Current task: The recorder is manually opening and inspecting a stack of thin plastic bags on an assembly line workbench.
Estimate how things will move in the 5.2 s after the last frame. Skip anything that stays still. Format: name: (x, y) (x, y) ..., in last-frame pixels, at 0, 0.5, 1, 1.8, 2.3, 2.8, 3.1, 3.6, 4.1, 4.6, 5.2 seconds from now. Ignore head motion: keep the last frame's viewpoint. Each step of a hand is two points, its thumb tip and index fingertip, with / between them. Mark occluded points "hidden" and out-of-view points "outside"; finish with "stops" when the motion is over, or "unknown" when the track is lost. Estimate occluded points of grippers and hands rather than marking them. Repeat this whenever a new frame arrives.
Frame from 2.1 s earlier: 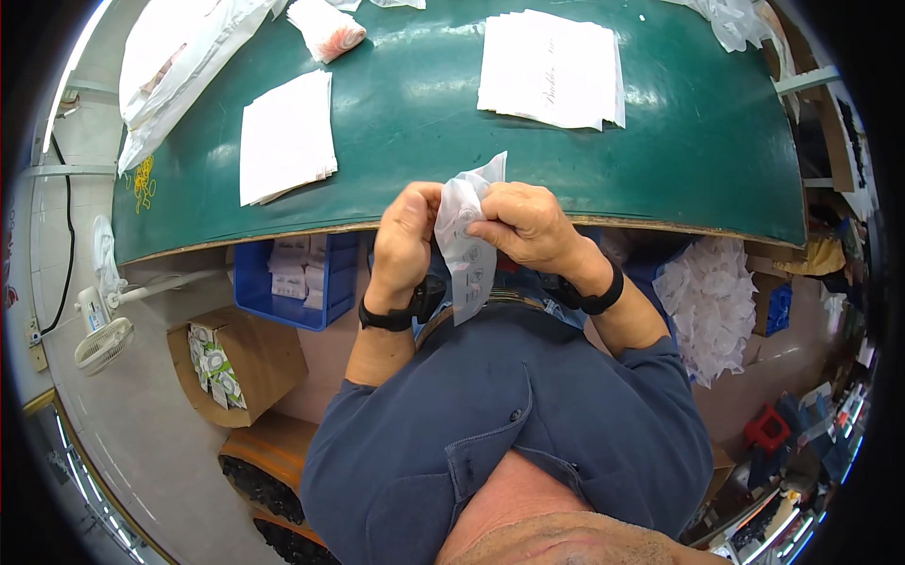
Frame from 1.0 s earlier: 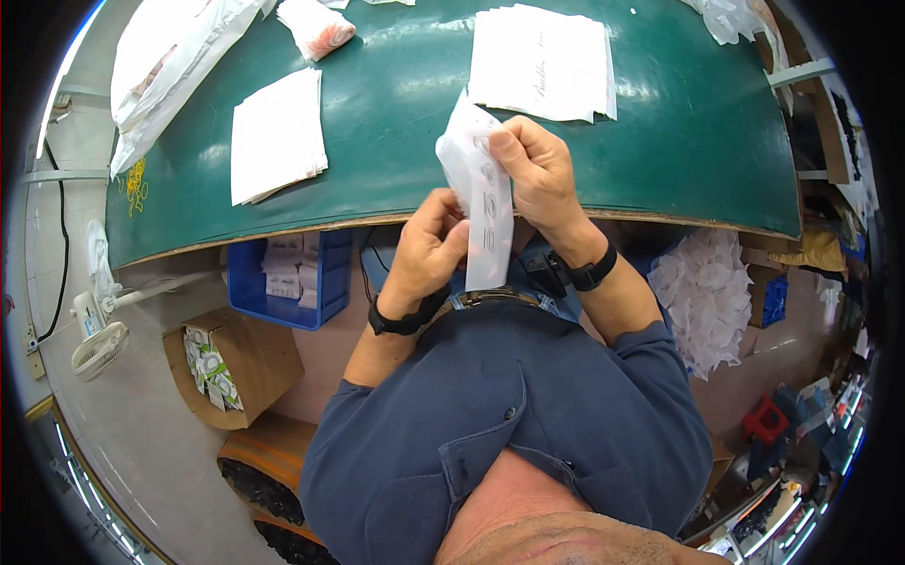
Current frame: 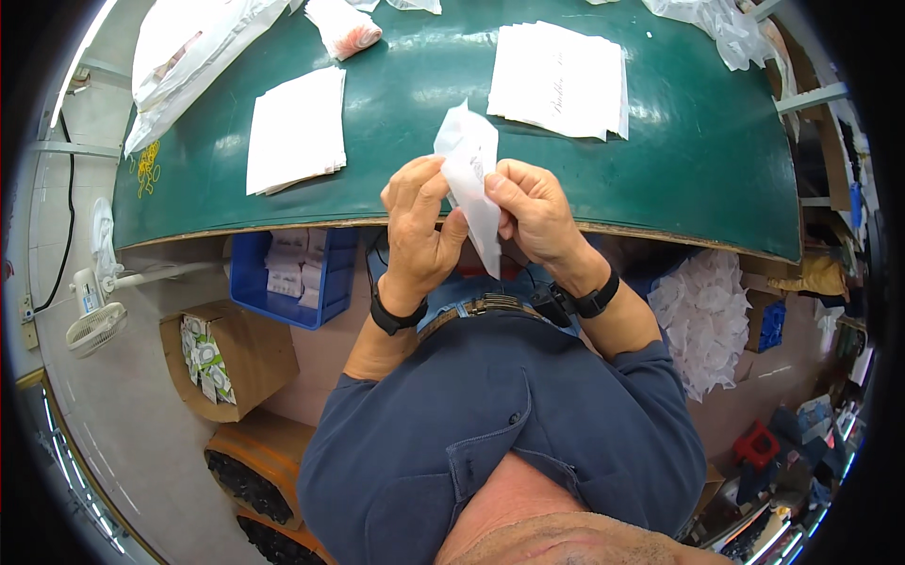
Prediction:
frosted printed plastic bag: (471, 181) (468, 207) (473, 225) (478, 211) (482, 213) (484, 212) (485, 219) (494, 199) (493, 209) (497, 225) (518, 228)
left hand: (457, 192)/(451, 171) (429, 203)/(428, 197) (456, 208)/(454, 208) (446, 195)/(449, 209) (459, 196)/(457, 180) (461, 204)/(470, 189) (463, 207)/(470, 196) (473, 215)/(481, 193) (475, 201)/(497, 172) (481, 197)/(493, 185) (481, 238)/(482, 231)
right hand: (490, 174)/(493, 201) (513, 177)/(515, 183) (481, 208)/(492, 203) (495, 192)/(510, 213) (503, 174)/(509, 200) (501, 184)/(511, 206) (502, 189)/(512, 209) (509, 180)/(521, 199) (501, 193)/(516, 204) (503, 215)/(522, 217) (535, 181)/(541, 202)

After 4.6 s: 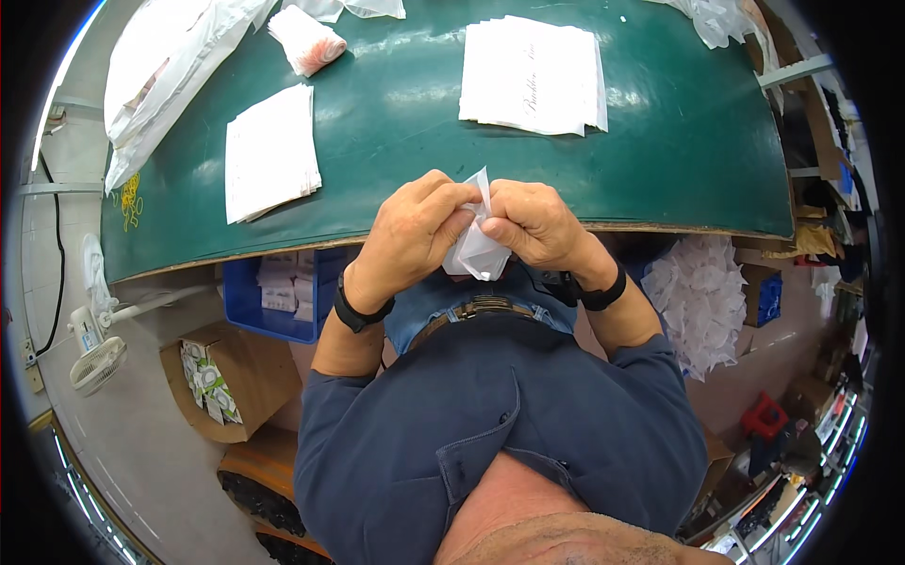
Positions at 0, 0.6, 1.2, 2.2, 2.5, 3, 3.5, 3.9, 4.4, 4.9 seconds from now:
frosted printed plastic bag: (477, 236) (498, 237) hidden hidden hidden hidden hidden hidden hidden hidden
left hand: (458, 209)/(469, 196) (461, 251)/(462, 244) (395, 185)/(396, 184) outside outside outside outside outside outside (380, 231)/(374, 222)
right hand: (481, 227)/(502, 226) (512, 188)/(520, 207) outside (534, 188)/(534, 182) (533, 190)/(532, 183) stops

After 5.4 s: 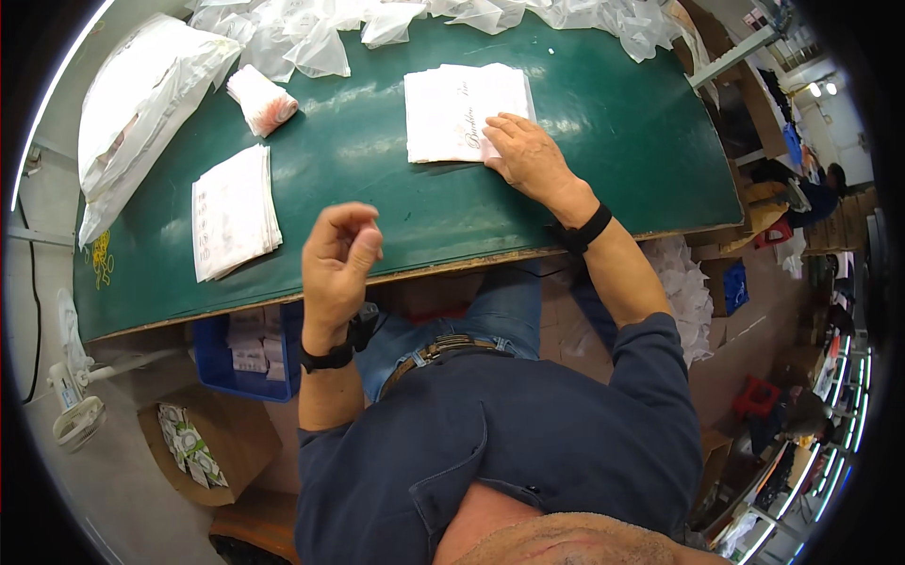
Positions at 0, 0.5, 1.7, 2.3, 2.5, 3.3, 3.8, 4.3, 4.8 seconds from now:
frosted printed plastic bag: (464, 113) (464, 113) (464, 113) (464, 113) (467, 109) (412, 190) (422, 224) (430, 243) (434, 255)
left hand: (377, 232)/(373, 211) (384, 468)/(39, 302) (307, 434)/(119, 371) (404, 205)/(388, 166) (403, 210)/(393, 181) (395, 178)/(417, 168) (401, 220)/(408, 218) (403, 227)/(409, 222) (414, 237)/(417, 225)
right hand: (492, 156)/(487, 130) (491, 166)/(490, 139) (502, 147)/(493, 119) (471, 149)/(469, 126) (468, 150)/(467, 141) (455, 242)/(445, 230) (452, 207)/(442, 193) (448, 219)/(442, 212) (437, 231)/(430, 230)

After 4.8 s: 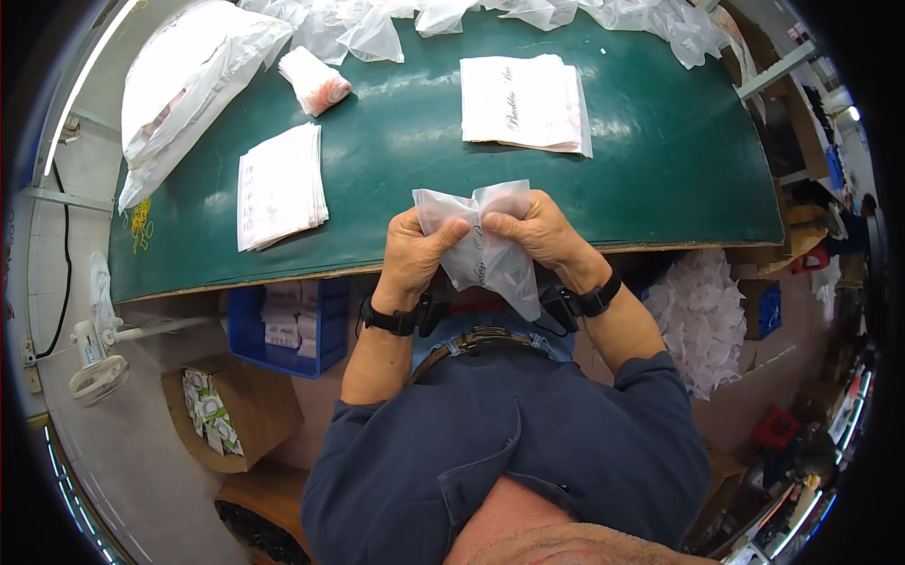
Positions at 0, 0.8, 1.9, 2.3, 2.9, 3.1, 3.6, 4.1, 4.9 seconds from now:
frosted printed plastic bag: (479, 243) (465, 234) (453, 252) (459, 277) (409, 271) (432, 270) (441, 225) (432, 209) (429, 216)
left hand: (461, 222)/(465, 212) (450, 217)/(440, 214) (421, 228)/(422, 234) (437, 231)/(441, 232) (410, 241)/(398, 223) (424, 238)/(415, 225) (425, 225)/(437, 235) (400, 211)/(416, 205) (418, 228)/(408, 230)
right hand: (485, 219)/(478, 218) (472, 234)/(484, 225) (473, 222)/(485, 233) (470, 223)/(475, 244) (486, 210)/(489, 232) (470, 231)/(476, 251) (482, 191)/(480, 213) (474, 208)/(476, 227) (475, 200)/(485, 215)

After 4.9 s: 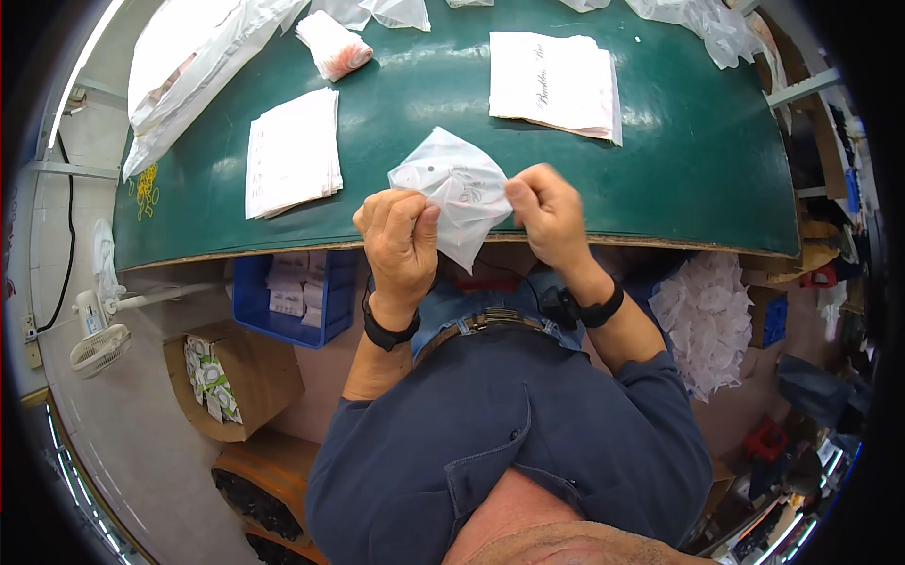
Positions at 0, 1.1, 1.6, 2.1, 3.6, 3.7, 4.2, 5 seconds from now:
frosted printed plastic bag: (452, 192) (470, 204) (476, 223) (471, 203) (439, 201) (456, 197) (463, 212) (468, 230)
left hand: (439, 204)/(428, 205) (459, 215)/(450, 207) (461, 221)/(451, 219) (461, 215)/(442, 206) (355, 199)/(363, 184) (342, 195)/(343, 173) (393, 182)/(398, 182) (415, 173)/(401, 152)
right hand: (501, 178)/(510, 195) (490, 216)/(500, 200) (493, 220)/(509, 220) (492, 210)/(509, 210) (506, 202)/(506, 202) (514, 201)/(516, 199) (552, 174)/(552, 175) (531, 222)/(545, 226)

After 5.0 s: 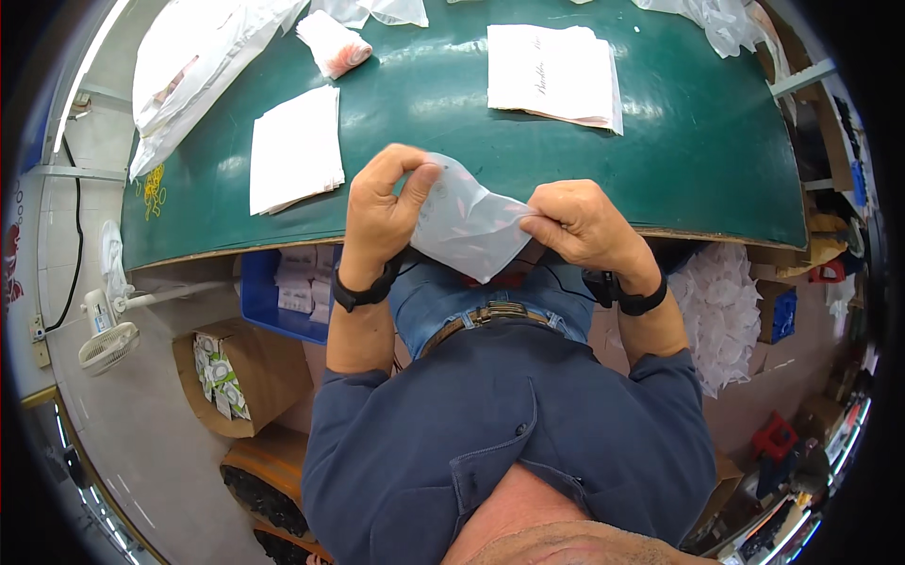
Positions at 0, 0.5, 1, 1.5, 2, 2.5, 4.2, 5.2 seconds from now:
frosted printed plastic bag: (467, 220) (484, 200) (432, 177) (275, 146) (282, 154) (282, 148) (301, 144) (301, 144)
frosted printed plastic bag: hidden hidden hidden hidden (548, 72) (548, 72) (508, 194) (496, 194)
left hand: (413, 165)/(400, 145) (436, 198)/(436, 201) (419, 206)/(416, 210) (255, 183)/(251, 182) (283, 186)/(267, 180) (304, 191)/(266, 180) (485, 189)/(489, 184) (501, 198)/(479, 172)
right hand: (531, 212)/(544, 215) (549, 175)/(558, 193) (521, 153)/(524, 167) (349, 99)/(357, 108) (338, 119)/(349, 102) (325, 120)/(335, 101) (539, 169)/(539, 163) (502, 185)/(523, 190)

